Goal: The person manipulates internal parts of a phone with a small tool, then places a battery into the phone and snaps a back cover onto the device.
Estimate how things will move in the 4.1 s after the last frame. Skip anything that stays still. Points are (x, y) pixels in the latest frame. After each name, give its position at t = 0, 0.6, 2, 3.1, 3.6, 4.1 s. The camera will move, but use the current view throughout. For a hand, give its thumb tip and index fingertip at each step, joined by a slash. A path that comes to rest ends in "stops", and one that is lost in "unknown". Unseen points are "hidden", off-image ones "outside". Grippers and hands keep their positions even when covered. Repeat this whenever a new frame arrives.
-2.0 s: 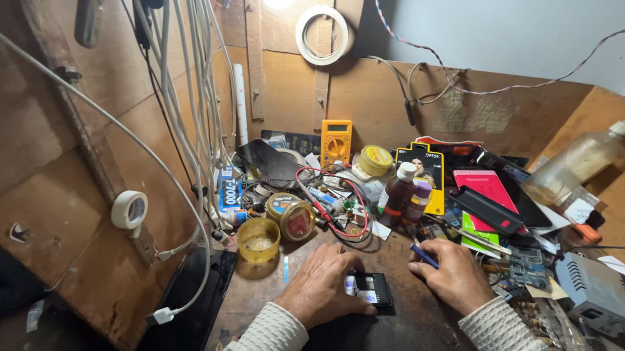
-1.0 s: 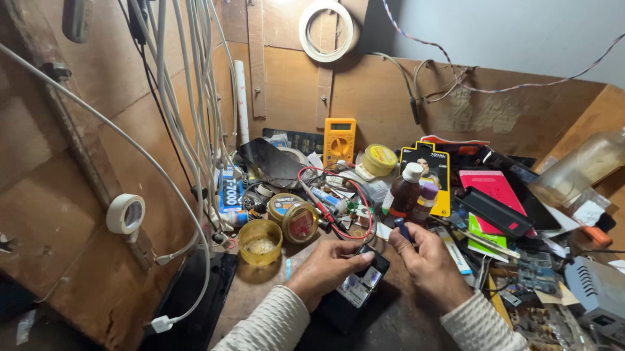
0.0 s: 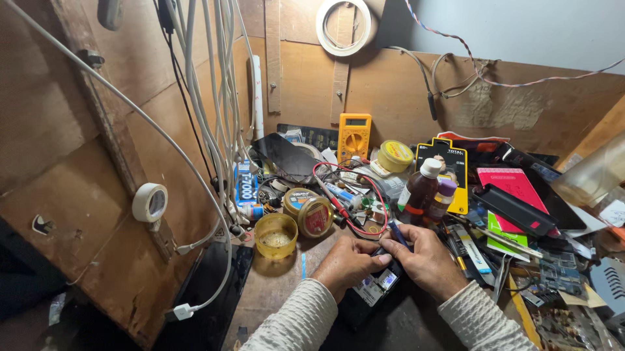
small blue screwdriver: (398, 234) (412, 225) (406, 236) (396, 230) stops
right hand: (383, 243)/(375, 237) (402, 231)/(393, 230) (405, 234)/(413, 218) (388, 228)/(402, 216) stops

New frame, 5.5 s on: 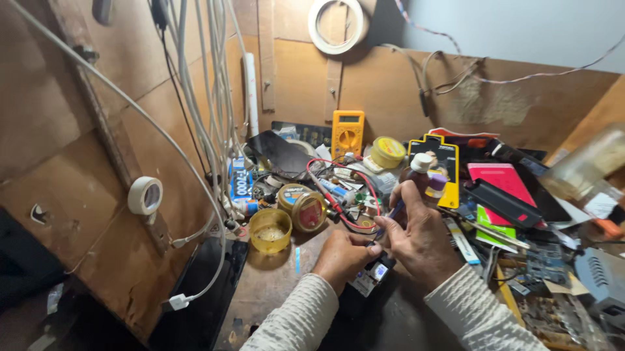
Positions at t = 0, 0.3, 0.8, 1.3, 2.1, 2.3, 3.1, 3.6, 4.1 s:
black phone with open back and white labels: (366, 282) (361, 287) (378, 286) (402, 299) stops
small blue screwdriver: (389, 220) (431, 211) (401, 229) (405, 230) (404, 237) (404, 237) (407, 240) stops
left hand: (378, 250)/(380, 251) (372, 248)/(372, 254) (376, 242)/(369, 238) (387, 256)/(389, 253) stops
right hand: (380, 219)/(396, 207) (417, 214)/(415, 213) (387, 240)/(402, 233) (391, 236)/(389, 240) (387, 246)/(384, 246) (385, 245)/(383, 244) (392, 246)/(388, 243) (394, 247)/(390, 243) (392, 246)/(385, 245)

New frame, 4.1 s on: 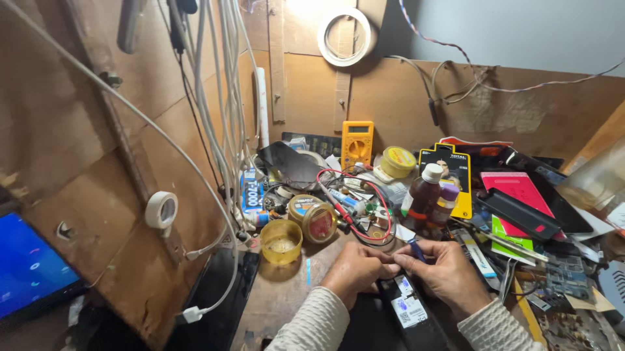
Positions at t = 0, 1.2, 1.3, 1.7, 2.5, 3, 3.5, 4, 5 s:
right hand: (401, 260)/(394, 259) (419, 243)/(433, 221) (420, 244)/(433, 224) (421, 245)/(433, 227) (410, 245)/(422, 232) (409, 243)/(424, 233) (406, 244)/(420, 228) stops

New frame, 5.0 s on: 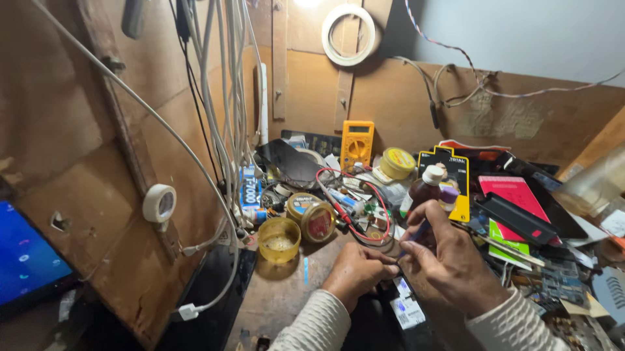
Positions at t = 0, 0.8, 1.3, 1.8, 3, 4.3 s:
black phone with open back and white labels: (407, 311) (408, 310) (407, 309) (405, 303) (393, 283) (389, 283)
small blue screwdriver: (413, 240) (413, 239) (430, 231) (458, 259) (408, 250) (402, 254)
left hand: (394, 270)/(395, 266) (395, 269)/(396, 266) (393, 269)/(395, 268) (388, 276)/(374, 256) (375, 269)/(368, 261) (373, 268)/(369, 262)
right hand: (404, 242)/(413, 225) (402, 237)/(418, 226) (423, 227)/(440, 210) (445, 262)/(449, 260) (393, 252)/(398, 252) (384, 255)/(394, 256)

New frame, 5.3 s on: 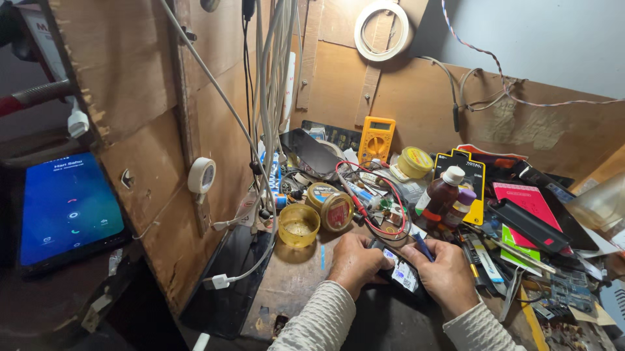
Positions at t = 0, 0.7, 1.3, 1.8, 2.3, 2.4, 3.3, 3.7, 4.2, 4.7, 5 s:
small blue screwdriver: (423, 247) (423, 249) (425, 249) (427, 245) (451, 236) (455, 239) (440, 246) stops
right hand: (406, 249)/(409, 254) (403, 253)/(408, 255) (407, 253)/(407, 256) (414, 246)/(411, 249) (450, 232)/(447, 226) (449, 237)/(452, 231) (435, 244)/(452, 224) stops

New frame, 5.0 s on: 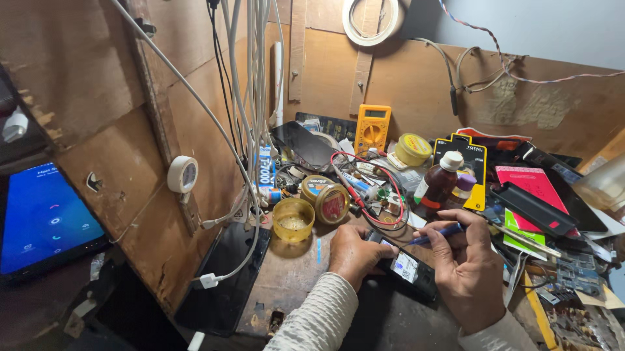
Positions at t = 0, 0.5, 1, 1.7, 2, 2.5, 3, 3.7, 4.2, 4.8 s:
small blue screwdriver: (436, 234) (431, 235) (430, 233) (420, 229) stops
right hand: (430, 233)/(445, 215) (427, 233)/(440, 215) (421, 227)/(435, 221) (413, 229)/(423, 218) (410, 228)/(423, 216) (413, 226)/(430, 215) (411, 231)/(424, 217) stops

